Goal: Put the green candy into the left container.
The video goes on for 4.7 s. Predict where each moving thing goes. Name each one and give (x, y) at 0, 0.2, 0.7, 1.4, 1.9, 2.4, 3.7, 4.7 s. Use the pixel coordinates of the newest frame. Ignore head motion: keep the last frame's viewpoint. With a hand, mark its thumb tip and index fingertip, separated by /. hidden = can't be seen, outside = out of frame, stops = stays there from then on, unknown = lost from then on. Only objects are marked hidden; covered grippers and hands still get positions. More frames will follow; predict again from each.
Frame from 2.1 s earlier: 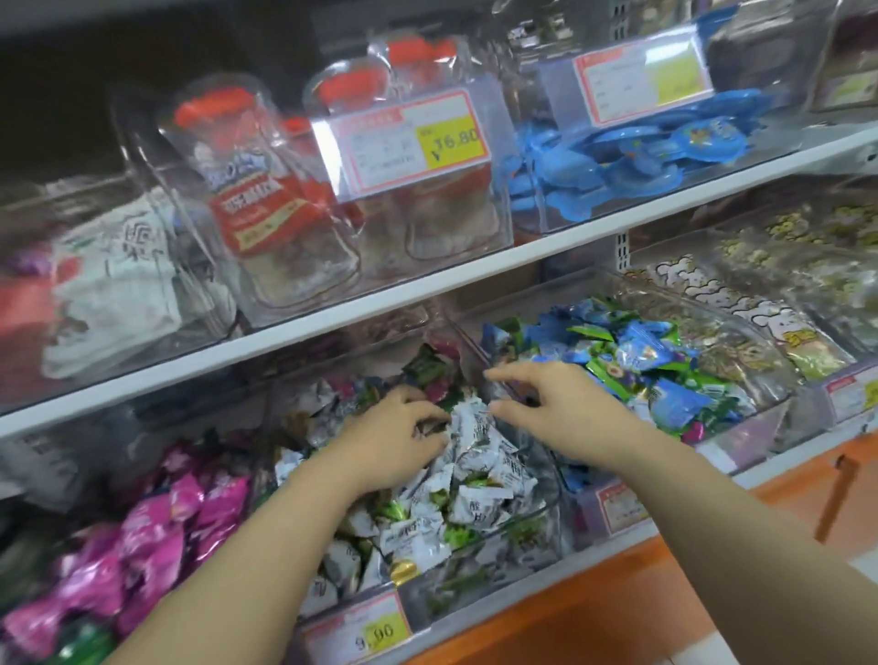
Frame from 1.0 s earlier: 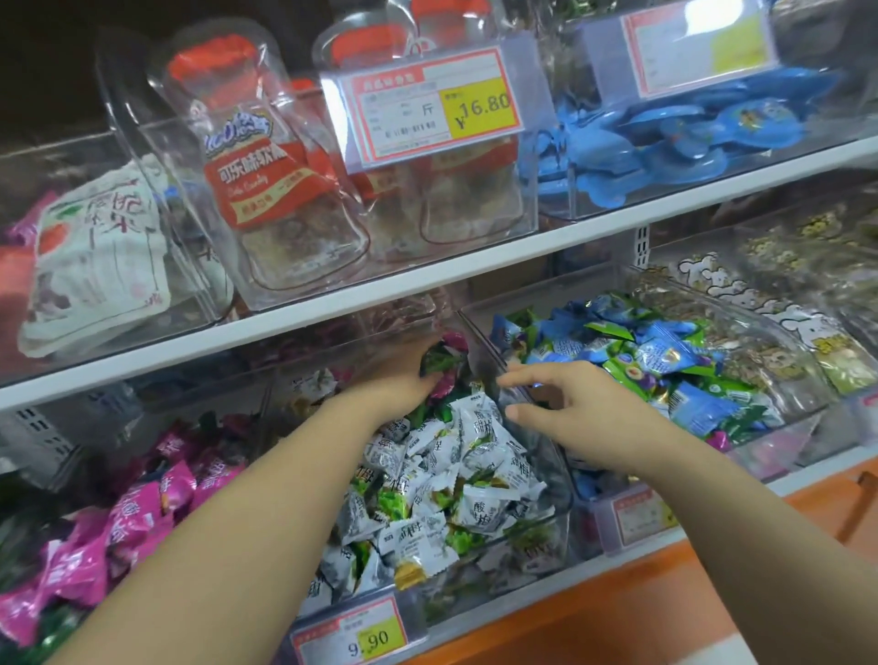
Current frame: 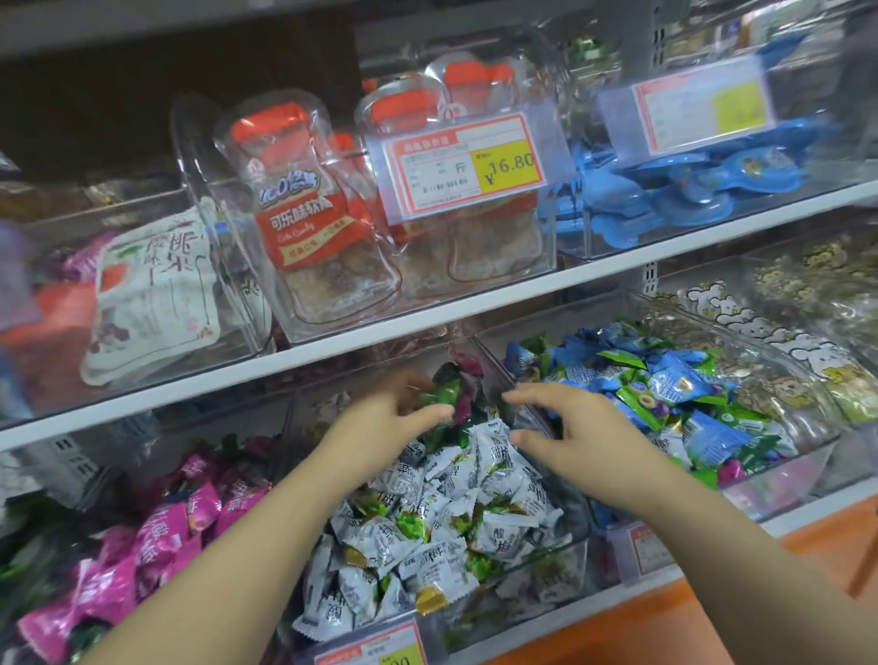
green wrapped candy: (439, 399) (484, 412) (540, 373) (535, 384) (550, 369) (512, 430) (519, 436) (518, 393)
green wrapped candy: hidden hidden hidden hidden (465, 396) (497, 401) (526, 401) (537, 367)
left hand: (454, 407)/(437, 388) (492, 421)/(489, 407) (495, 447)/(507, 428) (468, 406)/(477, 393) (465, 370)/(464, 372) (484, 374)/(478, 380) (508, 404)/(521, 393) (421, 385)/(421, 387)
right hand: (504, 425)/(492, 380) (478, 441)/(466, 386) (534, 392)/(542, 353) (531, 396)/(536, 362) (539, 383)/(551, 355) (508, 432)/(516, 416) (513, 440)/(503, 380) (517, 388)/(527, 343)

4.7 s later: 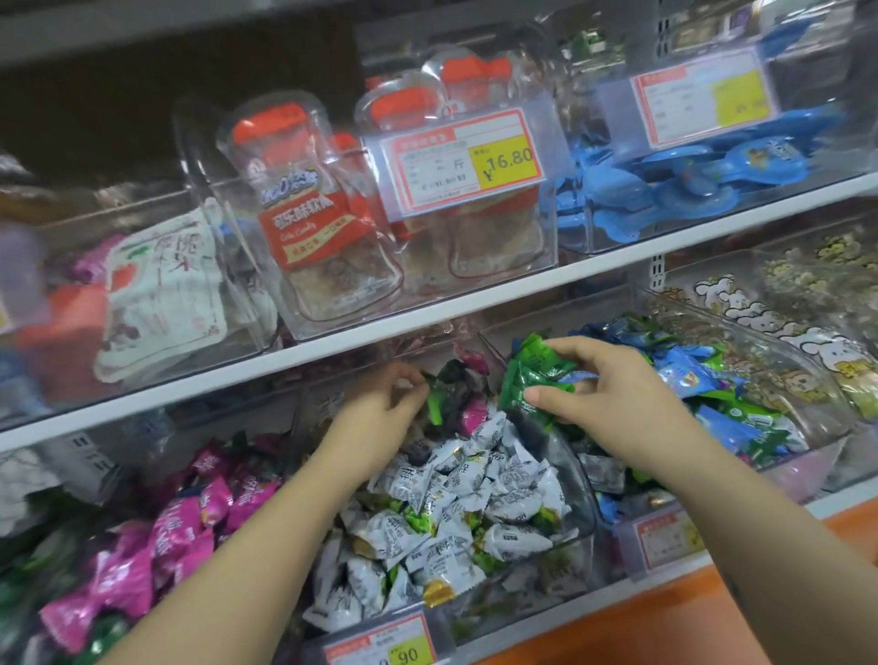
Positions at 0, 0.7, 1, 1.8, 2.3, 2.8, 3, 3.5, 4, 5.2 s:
green wrapped candy: (521, 388) (72, 606) outside hidden hidden hidden hidden hidden hidden hidden
green wrapped candy: (540, 362) (91, 564) outside hidden hidden hidden hidden hidden hidden hidden
green wrapped candy: (438, 398) outside outside hidden hidden hidden hidden hidden hidden hidden
left hand: (425, 382)/(426, 383) outside outside (135, 500)/(150, 471) (288, 479)/(298, 447) (295, 479)/(303, 451) (292, 482)/(304, 452) (288, 482)/(300, 450) (283, 486)/(297, 452) (284, 475)/(295, 445)
right hand: (520, 383)/(530, 339) (62, 621)/(71, 546) outside/(2, 466) (227, 508)/(195, 495) (309, 546)/(309, 500) (422, 457)/(397, 447) (432, 423)/(418, 414) (309, 491)/(300, 442) (390, 481)/(387, 465) (355, 474)/(366, 470)

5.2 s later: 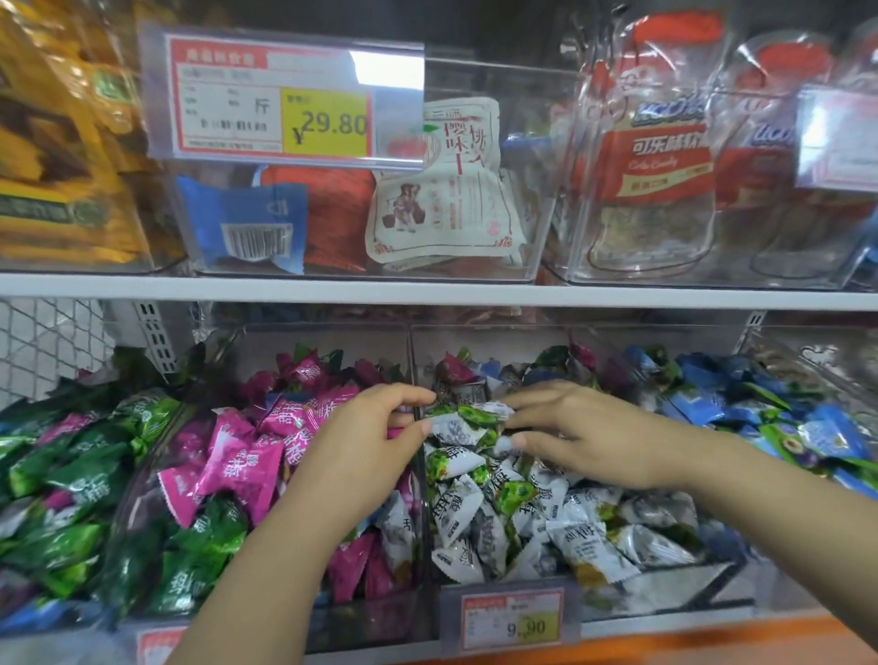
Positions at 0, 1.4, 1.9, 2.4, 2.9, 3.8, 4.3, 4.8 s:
pink wrapped candy: (457, 370) (428, 390) hidden hidden hidden hidden hidden hidden
blue and green wrapped candy: (488, 370) (482, 398) (579, 405) (694, 411) hidden hidden hidden hidden
pink wrapped candy: (583, 355) (583, 355) (583, 355) (583, 355) (585, 360) (523, 385) (433, 365) (436, 372)
left hand: (430, 412)/(443, 385) (425, 375)/(418, 356) (426, 393)/(429, 359) (486, 391)/(489, 362) (481, 385)/(485, 358) (541, 399)/(543, 350) (449, 366)/(437, 334) (453, 378)/(446, 337)
right hand: (502, 433)/(491, 431) (456, 415)/(442, 371) (588, 420)/(558, 384) (728, 412)/(717, 374) (581, 357)/(560, 339) (545, 385)/(537, 355) (544, 381)/(542, 334) (538, 400)/(529, 376)

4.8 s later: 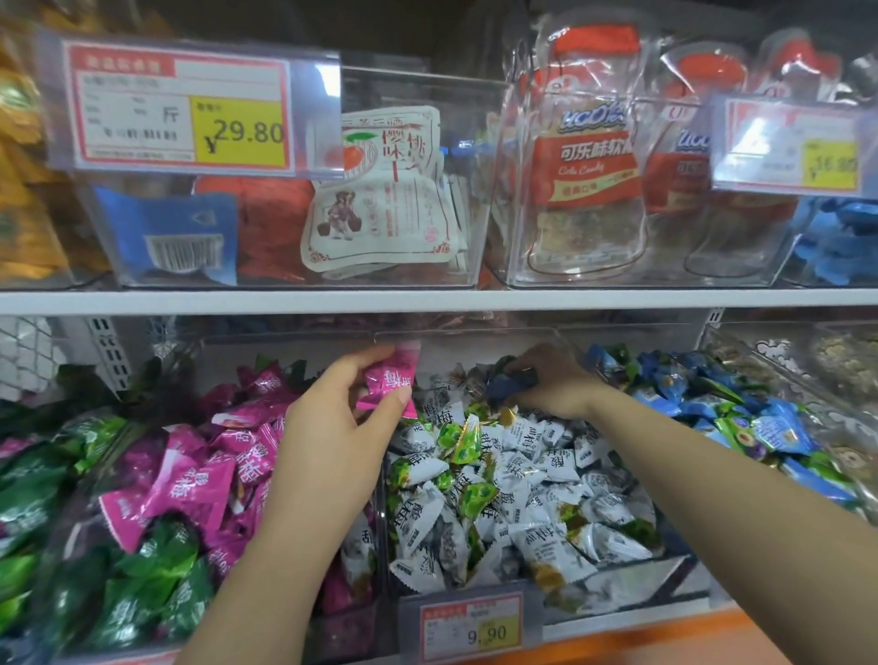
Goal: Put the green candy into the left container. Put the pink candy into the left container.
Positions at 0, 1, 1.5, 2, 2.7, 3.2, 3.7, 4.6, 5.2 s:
pink wrapped candy: (391, 380) (394, 388) (413, 386) (510, 413) (511, 403) (455, 400) (208, 448) hidden hidden
green wrapped candy: (509, 366) (501, 369) (498, 393) (568, 445) (559, 425) (512, 421) (315, 466) (41, 404) hidden
blue wrapped candy: (510, 384) (491, 386) (509, 415) (578, 489) (710, 389) (673, 417) hidden hidden hidden
left hand: (407, 385)/(399, 343) (408, 394)/(400, 350) (433, 390)/(450, 364) (549, 449)/(564, 426) (558, 433)/(567, 405) (506, 432)/(520, 407) (280, 481)/(286, 422) outside (259, 450)/(271, 408)
right hand: (504, 403)/(495, 380) (491, 394)/(487, 371) (506, 429)/(489, 388) (571, 489)/(557, 410) (718, 401)/(710, 374) (650, 409)/(627, 368) (315, 483)/(301, 446) (35, 420)/(6, 360) (364, 442)/(338, 418)

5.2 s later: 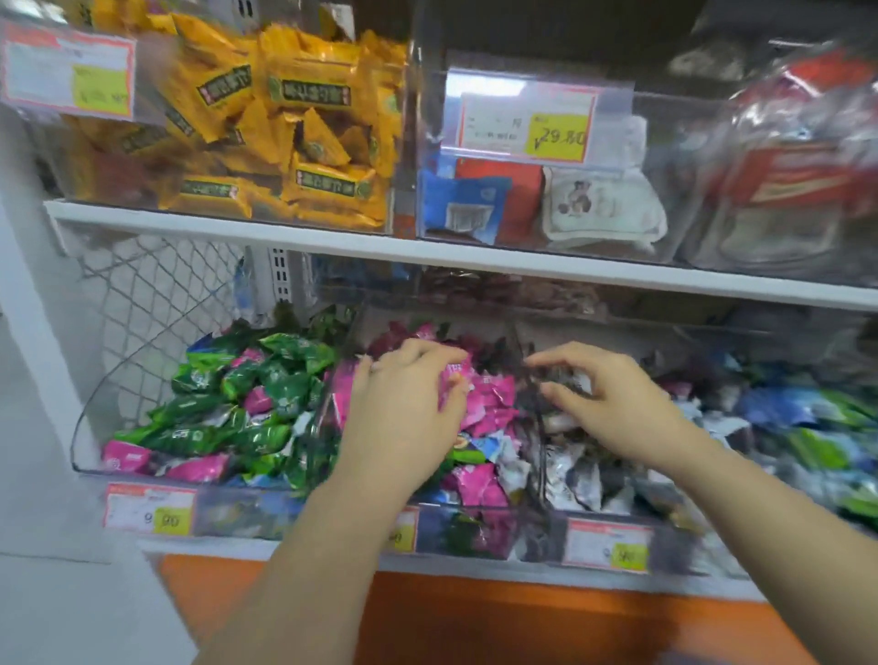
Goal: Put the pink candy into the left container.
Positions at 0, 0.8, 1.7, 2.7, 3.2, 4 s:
pink wrapped candy: (675, 393) (675, 393) (607, 380) (464, 367) (466, 370) (467, 374)
left hand: (464, 374)/(466, 346) (564, 377)/(561, 353) (621, 378)/(620, 325) (475, 365)/(473, 329) (481, 366)/(481, 333) (485, 369)/(485, 341)
right hand: (534, 384)/(515, 362) (680, 377)/(661, 360) (652, 370)/(644, 370) (526, 350)/(526, 334) (521, 340)/(521, 360) (550, 398)/(537, 388)

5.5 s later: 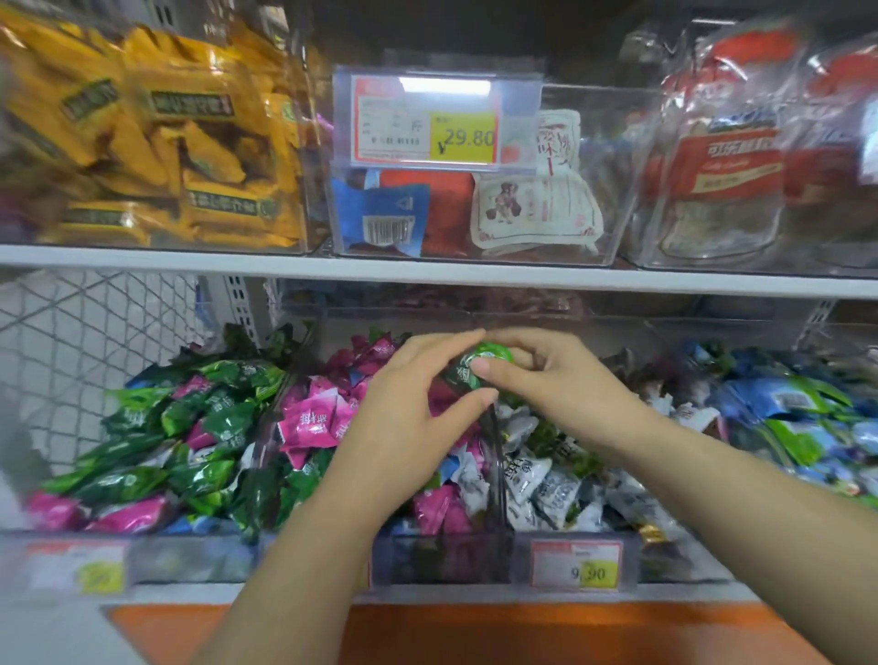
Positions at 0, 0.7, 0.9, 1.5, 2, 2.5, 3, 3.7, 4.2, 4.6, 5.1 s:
left hand: (496, 391)/(498, 322) (260, 403)/(268, 375) (254, 399)/(269, 377) (460, 373)/(468, 357) (496, 389)/(504, 369) (494, 387)/(502, 366) (493, 388)/(503, 365) (493, 390)/(501, 364) (491, 392)/(502, 366) (491, 390)/(500, 366) (585, 396)/(587, 385)
right hand: (470, 366)/(461, 341) (458, 422)/(460, 389) (471, 415)/(468, 379) (535, 486)/(501, 423) (550, 407)/(527, 380) (508, 395)/(494, 361) (532, 391)/(526, 373) (478, 413)/(475, 380) (543, 384)/(529, 359) (555, 381)/(540, 352) (758, 407)/(740, 391)

